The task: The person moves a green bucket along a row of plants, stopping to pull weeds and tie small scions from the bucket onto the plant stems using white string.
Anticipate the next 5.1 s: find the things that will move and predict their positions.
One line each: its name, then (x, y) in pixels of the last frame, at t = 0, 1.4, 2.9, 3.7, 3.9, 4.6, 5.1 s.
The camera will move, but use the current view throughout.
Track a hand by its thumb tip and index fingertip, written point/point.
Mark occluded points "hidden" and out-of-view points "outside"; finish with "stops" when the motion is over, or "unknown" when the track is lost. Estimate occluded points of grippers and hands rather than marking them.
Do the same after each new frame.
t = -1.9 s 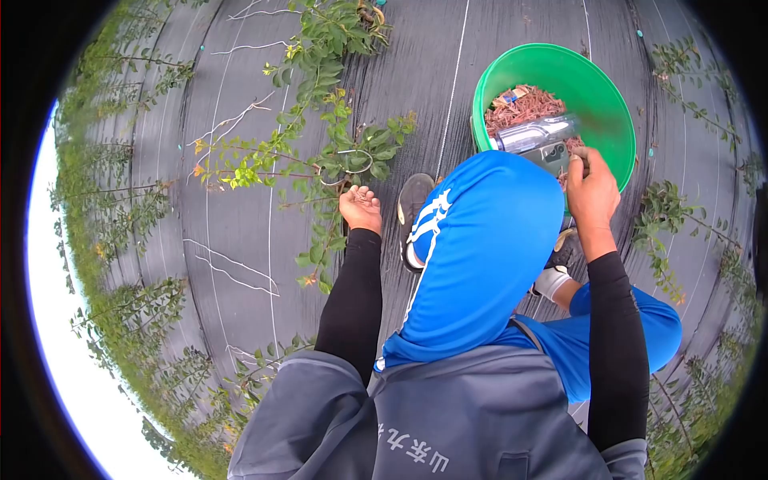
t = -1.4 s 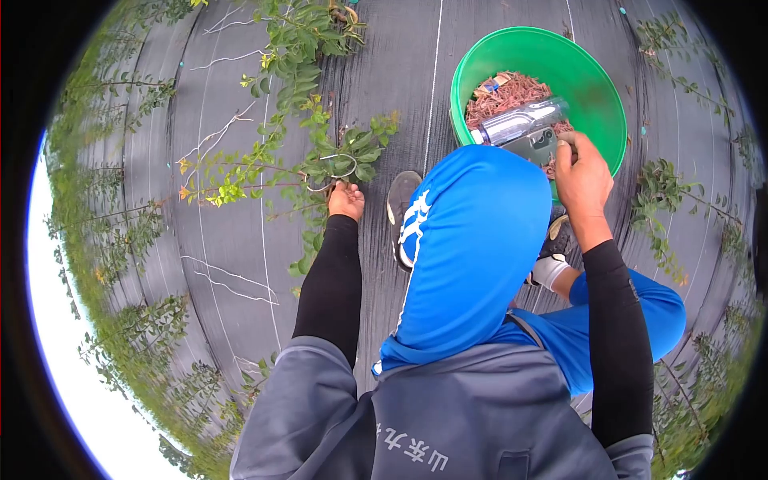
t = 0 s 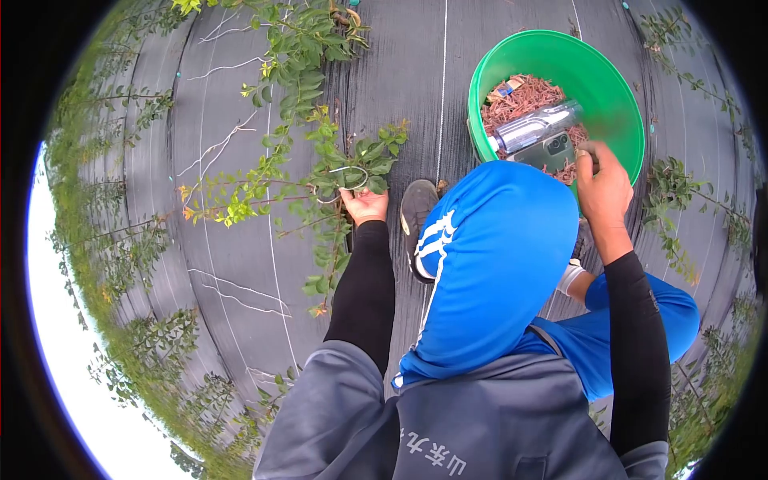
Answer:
left hand: (340, 184)/(353, 171) (340, 176)/(345, 190) (343, 176)/(344, 190) (347, 175)/(346, 185) (352, 179)/(345, 190) (348, 177)/(347, 187) (349, 179)/(356, 182)

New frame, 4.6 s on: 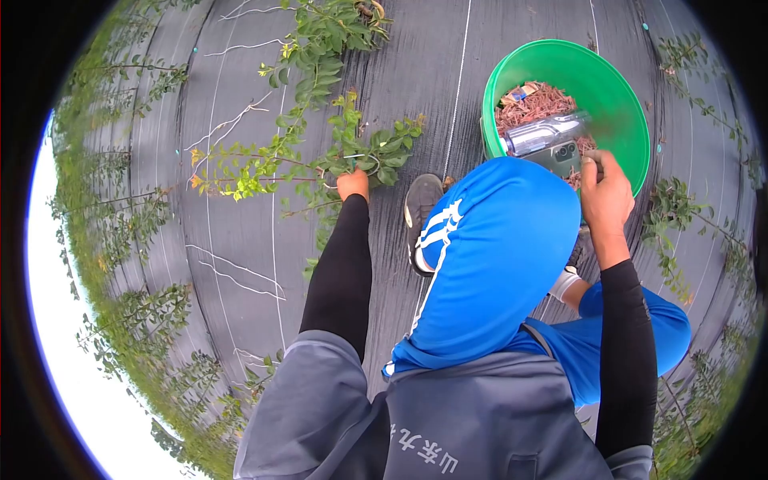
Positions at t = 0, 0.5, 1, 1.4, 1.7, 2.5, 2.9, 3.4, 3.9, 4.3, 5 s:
left hand: (357, 165)/(354, 175) (358, 166)/(364, 170) (360, 168)/(367, 174) (353, 171)/(365, 178) (347, 181)/(363, 181) (312, 157)/(310, 155) (310, 166)/(307, 165) (313, 151)/(307, 150) (380, 103)/(396, 100) (557, 69)/(527, 49) (368, 158)/(354, 150)

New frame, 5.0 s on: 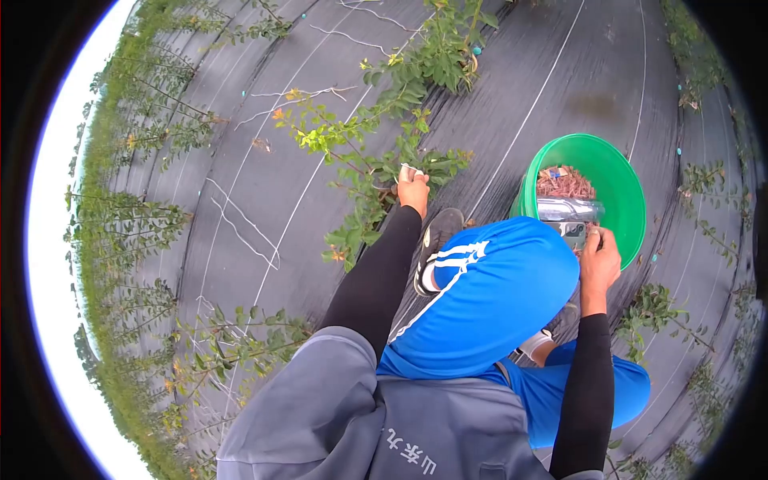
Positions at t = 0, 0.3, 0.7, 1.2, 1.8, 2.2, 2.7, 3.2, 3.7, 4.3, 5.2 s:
white wire tie: (396, 175) (387, 171) (396, 178) (390, 182) (406, 183) (431, 202) (435, 214) (435, 210) (435, 207) (444, 212) (447, 231)
left hand: (421, 173)/(411, 162) (420, 189)/(419, 185) (429, 202)/(435, 201) (421, 194)/(428, 189) (415, 217)/(410, 208) (399, 195)/(404, 191) (392, 189)/(394, 192) (395, 182)/(390, 193) (399, 176)/(389, 184) (409, 175)/(400, 173) (434, 216)/(415, 199)
right hand: (597, 231)/(598, 230) (595, 230)/(595, 229) (594, 231)/(595, 231) (504, 170)/(503, 164) (412, 212)/(431, 211) (453, 224)/(456, 225) (452, 234)/(452, 232) (437, 238)/(434, 234) (431, 230)/(429, 228) (435, 229)/(438, 228) (456, 264)/(458, 266)

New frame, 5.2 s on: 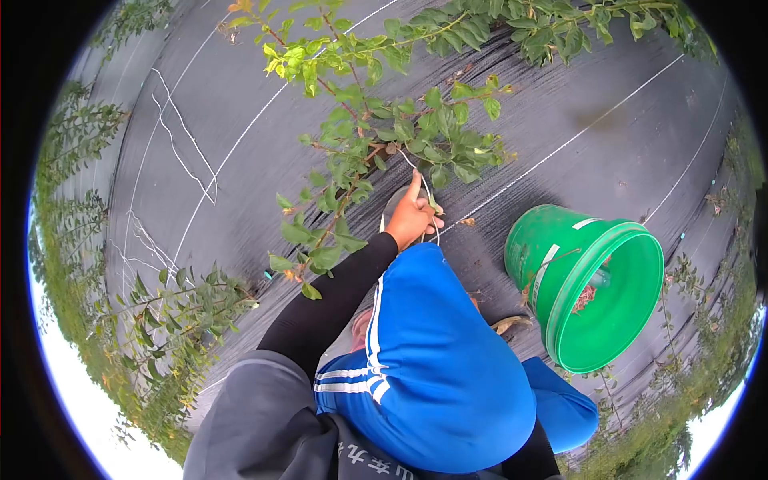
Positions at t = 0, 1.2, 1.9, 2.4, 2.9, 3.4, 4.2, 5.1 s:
white wire tie: (430, 202) (391, 177) (523, 183) (377, 122) (178, 156) stops
left hand: (433, 212)/(415, 174) (417, 229)/(420, 230) (486, 156)/(527, 186) unknown
right hand: (443, 296)/(443, 293) (474, 365)/(476, 359) (541, 453)/(538, 450) outside outside (587, 472)/(599, 462) (605, 462)/(604, 455) (592, 468)/(600, 457)

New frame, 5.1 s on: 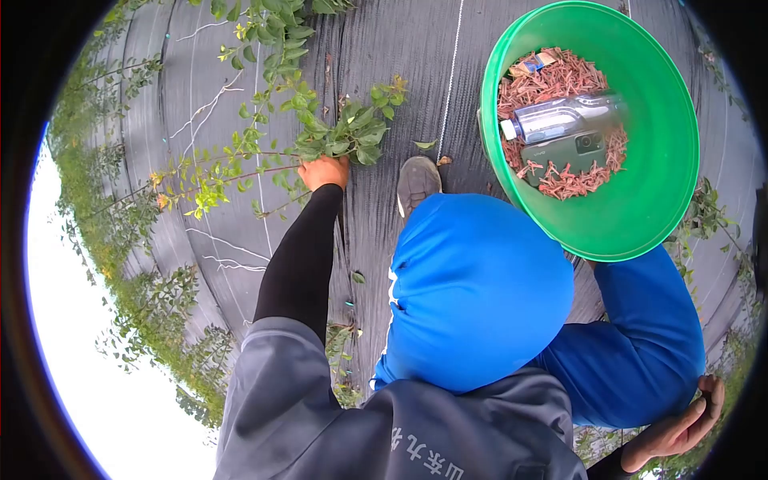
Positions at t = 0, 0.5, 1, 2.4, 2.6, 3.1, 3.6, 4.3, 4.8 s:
left hand: (343, 157)/(325, 162) (341, 152)/(327, 156) (339, 153)/(328, 157) (342, 152)/(328, 151) (343, 158)/(334, 161) (347, 160)/(338, 154) (401, 177)/(397, 178) (316, 250)/(328, 160) (678, 177)/(702, 86)
right hand: (706, 404)/(720, 379) (704, 403)/(719, 381) (702, 402)/(716, 382) (713, 404)/(721, 387) (711, 404)/(718, 388) (712, 408)/(719, 391) (689, 414)/(702, 399) (609, 453)/(623, 458) (590, 427)/(601, 428)

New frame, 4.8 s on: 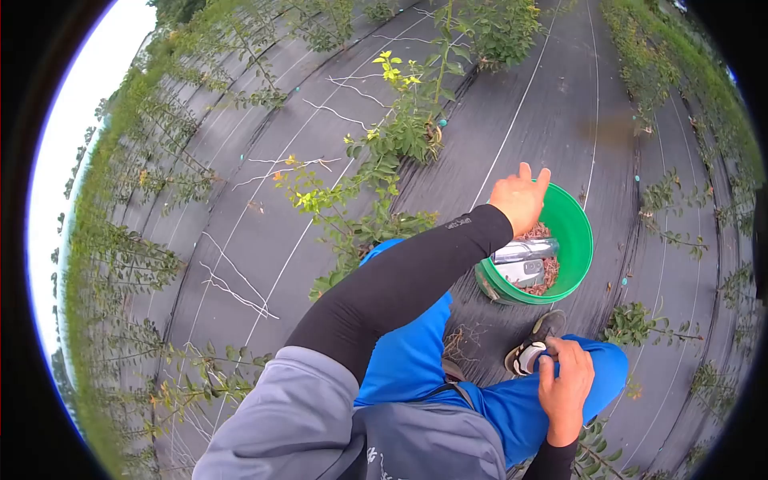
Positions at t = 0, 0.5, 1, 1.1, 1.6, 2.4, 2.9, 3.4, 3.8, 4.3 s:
left hand: (539, 203)/(542, 177) (453, 136)/(448, 126) (322, 197)/(309, 200) (321, 185)/(310, 185) (311, 104)/(310, 102) (307, 197)/(296, 181) (541, 227)/(546, 206) (521, 272)/(525, 264) (520, 271)/(525, 266) (524, 281)/(528, 276)
right hand: (546, 362)/(553, 345) (590, 326)/(595, 302) (578, 328)/(583, 307) (579, 327)/(584, 308) (582, 328)/(587, 311) (579, 329)/(583, 311) (587, 325)/(590, 309) (614, 314)/(613, 315) (609, 298)/(607, 300) (606, 302)/(602, 304)

